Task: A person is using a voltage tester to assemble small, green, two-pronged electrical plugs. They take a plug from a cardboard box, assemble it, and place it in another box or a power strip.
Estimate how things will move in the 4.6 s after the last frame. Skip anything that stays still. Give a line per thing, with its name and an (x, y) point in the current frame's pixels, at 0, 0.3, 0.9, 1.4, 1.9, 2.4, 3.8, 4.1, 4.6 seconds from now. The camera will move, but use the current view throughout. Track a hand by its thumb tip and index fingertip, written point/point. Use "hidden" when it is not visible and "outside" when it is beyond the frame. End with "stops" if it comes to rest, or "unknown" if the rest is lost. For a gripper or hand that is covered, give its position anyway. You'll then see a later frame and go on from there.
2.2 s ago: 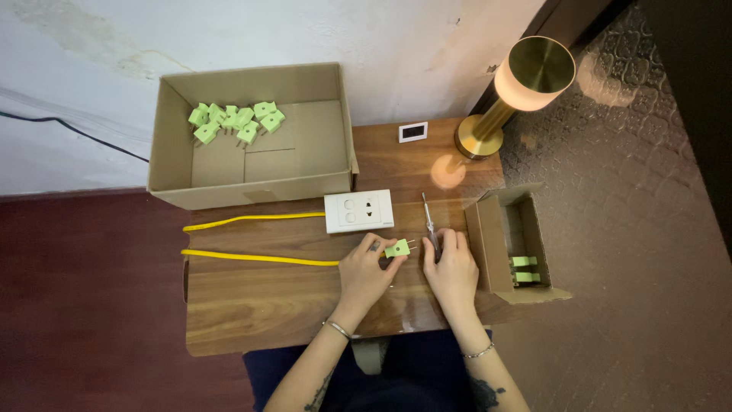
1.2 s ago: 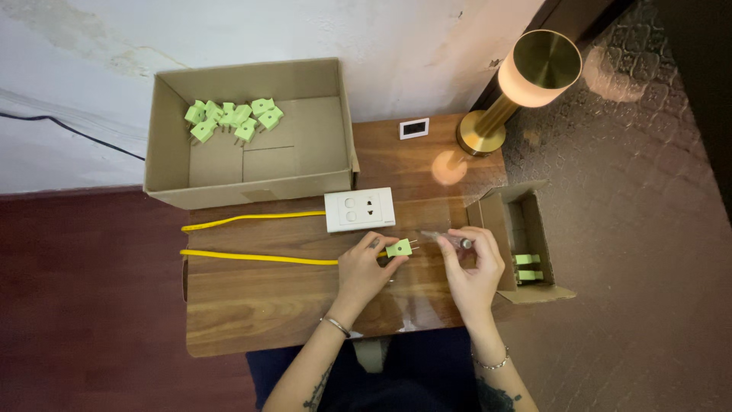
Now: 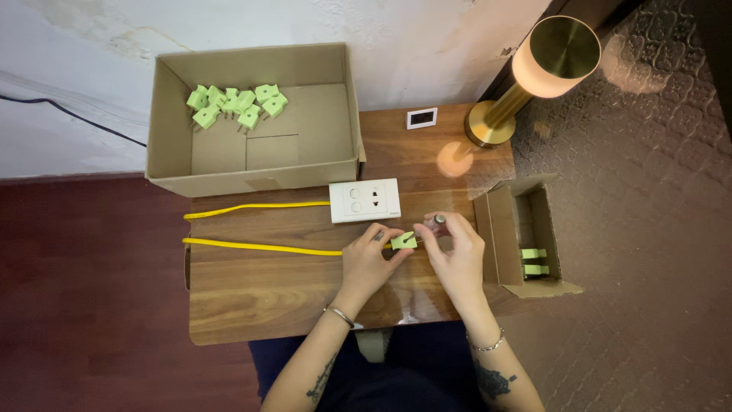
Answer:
voltage tester screwdriver: (428, 228) (420, 226) (423, 232) (417, 234) (415, 233) (415, 236) stops
right hand: (417, 225)/(427, 224) (407, 227)/(414, 220) (430, 238)/(413, 216) (414, 235)/(418, 227) (419, 236)/(405, 224) (408, 239)/(406, 233) (400, 247)/(408, 225) (409, 239)/(408, 231) (401, 246)/(408, 233)

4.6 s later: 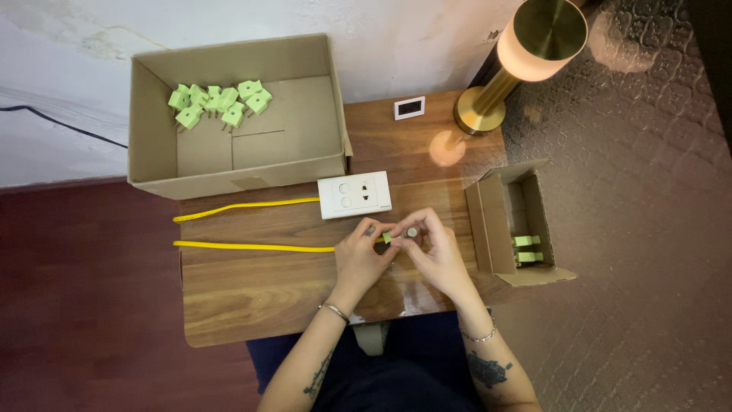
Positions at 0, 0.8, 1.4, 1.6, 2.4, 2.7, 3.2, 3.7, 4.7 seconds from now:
right hand: (392, 239)/(398, 225) (393, 240)/(399, 221) (401, 231)/(394, 216) (405, 227)/(397, 209) (404, 224)/(406, 216) (405, 223)/(407, 214) (397, 234)/(403, 221) (405, 233)/(402, 204) (392, 242)/(400, 209)

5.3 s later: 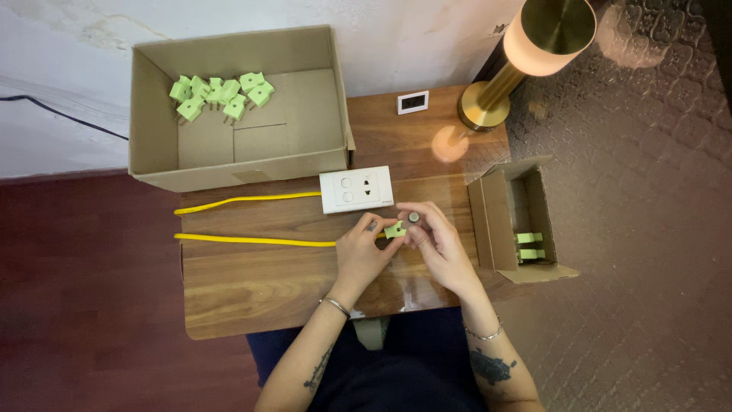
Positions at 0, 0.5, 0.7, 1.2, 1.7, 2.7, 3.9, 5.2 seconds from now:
voltage tester screwdriver: (409, 221) (414, 227) (412, 223) (416, 224) (437, 200) (433, 194) stops
green plug cover: (395, 230) (393, 229) (395, 229) (396, 229) (398, 229) (401, 229) (394, 239) (406, 219)
brass plug prong: hidden hidden hidden hidden (414, 221) (416, 221) hidden (411, 239)
brass plug prong: hidden hidden hidden hidden (415, 228) (417, 228) hidden (411, 246)
left hand: (404, 239)/(396, 225) (403, 241)/(396, 225) (404, 240)/(396, 224) (404, 240)/(396, 224) (406, 239)/(397, 224) (402, 241)/(398, 222) (381, 250)/(380, 237) (378, 248)/(380, 245)
right hand: (413, 225)/(399, 206) (400, 232)/(406, 223) (404, 228)/(398, 215) (409, 230)/(405, 215) (435, 217)/(436, 215) (428, 225)/(423, 222) (401, 248)/(400, 233) (416, 227)/(412, 216)

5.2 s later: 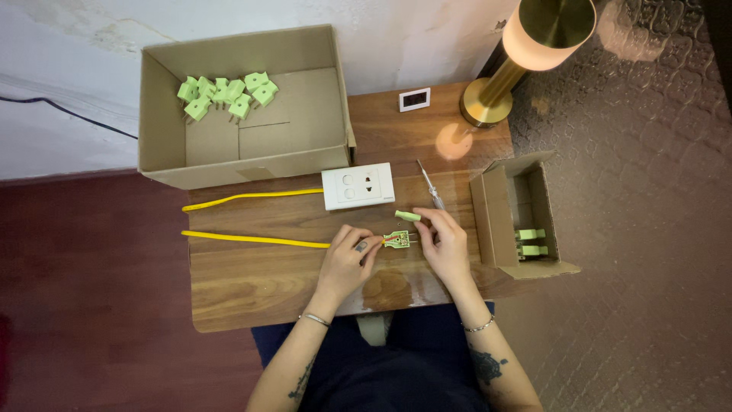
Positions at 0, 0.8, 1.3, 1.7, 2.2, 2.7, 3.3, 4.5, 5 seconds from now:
right hand: (417, 223)/(413, 212) (418, 226)/(406, 217) (421, 221)/(414, 213) (422, 221)/(414, 213) (418, 236)/(413, 232) (418, 235)/(414, 235) (430, 230)/(428, 229) (415, 247)/(413, 243) (424, 236)/(422, 233)

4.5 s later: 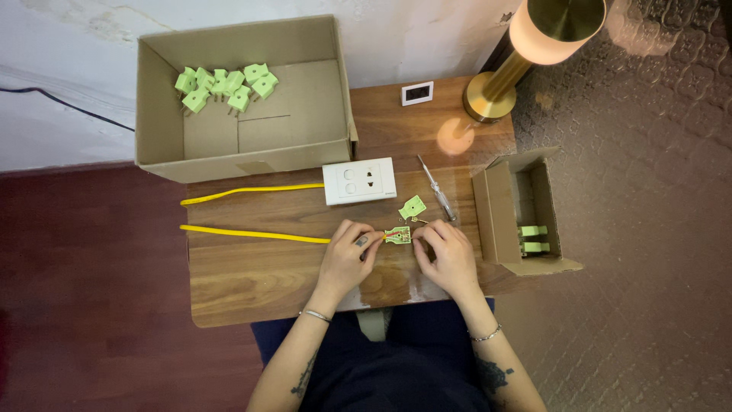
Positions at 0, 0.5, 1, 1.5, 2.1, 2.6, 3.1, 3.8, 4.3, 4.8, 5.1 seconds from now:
brass plug prong: (412, 238) (417, 227) hidden hidden hidden hidden hidden (420, 226) (419, 225) (413, 235) (413, 236)
left hand: (379, 239)/(382, 238) (379, 240)/(381, 237) (380, 240)/(382, 238) (373, 241)/(380, 237) (357, 226)/(362, 223) (356, 217)/(358, 217) (351, 221)/(354, 219) (401, 244)/(398, 229) stops
right hand: (416, 244)/(414, 239) (425, 233)/(423, 229) (411, 241)/(411, 228) (407, 244)/(409, 228) (408, 245)/(409, 228) (409, 245)/(409, 229) (409, 244)/(409, 228) (427, 231)/(426, 230) (425, 231)/(425, 229) (417, 236)/(417, 236) (416, 237)/(416, 237)

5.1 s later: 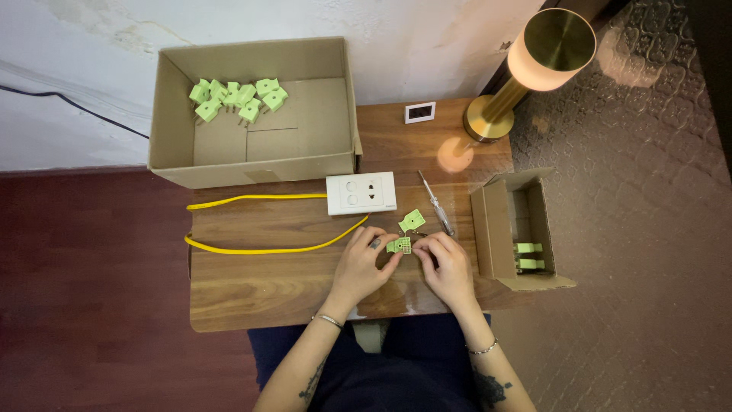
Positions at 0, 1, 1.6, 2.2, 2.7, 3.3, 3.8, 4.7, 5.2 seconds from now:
green plug cover: (412, 221) (412, 221) (412, 221) (412, 221) (412, 221) (409, 221) (410, 217) (416, 216) (408, 241)
right hand: (414, 250)/(415, 250) (427, 240)/(426, 239) (418, 244)/(417, 244) (416, 246)/(410, 242) (413, 249)/(409, 246) (419, 235)/(408, 223) (423, 228)/(411, 217) (418, 230)/(421, 210) (412, 251)/(408, 231)

